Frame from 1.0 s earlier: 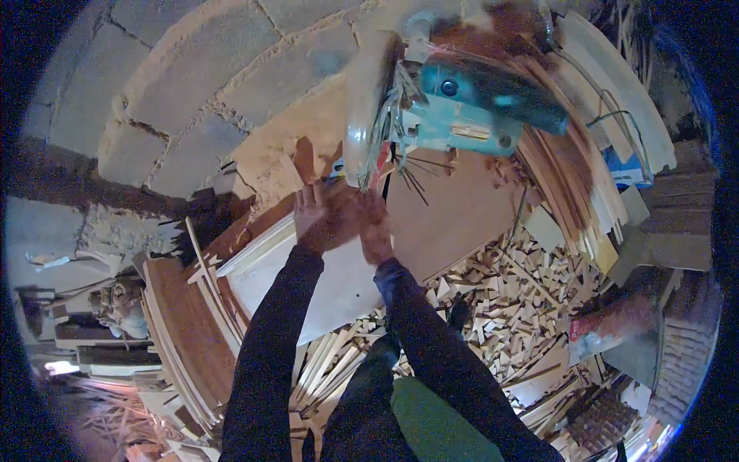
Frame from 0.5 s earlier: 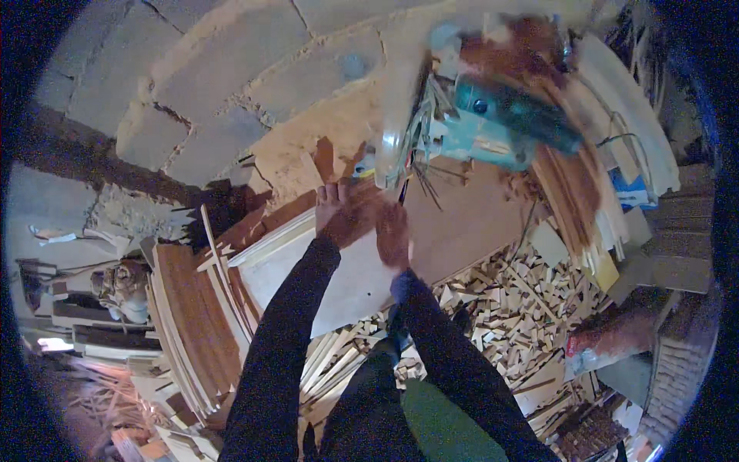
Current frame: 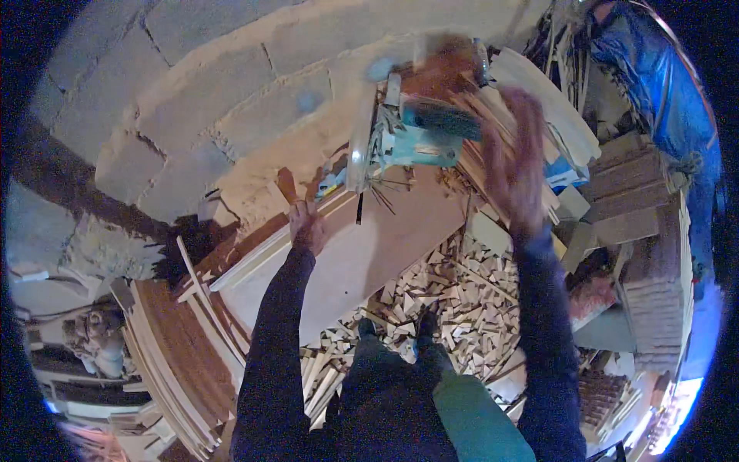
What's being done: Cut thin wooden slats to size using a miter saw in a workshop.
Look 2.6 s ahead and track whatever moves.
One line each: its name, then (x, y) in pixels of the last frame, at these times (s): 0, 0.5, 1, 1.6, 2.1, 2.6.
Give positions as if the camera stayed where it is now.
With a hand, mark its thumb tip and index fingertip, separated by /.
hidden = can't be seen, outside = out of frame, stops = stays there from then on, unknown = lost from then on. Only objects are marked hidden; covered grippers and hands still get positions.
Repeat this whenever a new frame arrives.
teal miter saw: (406, 136) (411, 137) (407, 149) (420, 151) (404, 139) (403, 137)
left hand: (322, 218)/(311, 198) (325, 220)/(313, 204) (324, 216)/(314, 200) (334, 216)/(324, 201) (328, 214)/(316, 200) (246, 292)/(238, 285)
right hand: (492, 125)/(501, 93) (420, 118)/(415, 99) (417, 155)/(419, 125) (437, 160)/(431, 121) (450, 138)/(419, 107) (446, 127)/(432, 109)

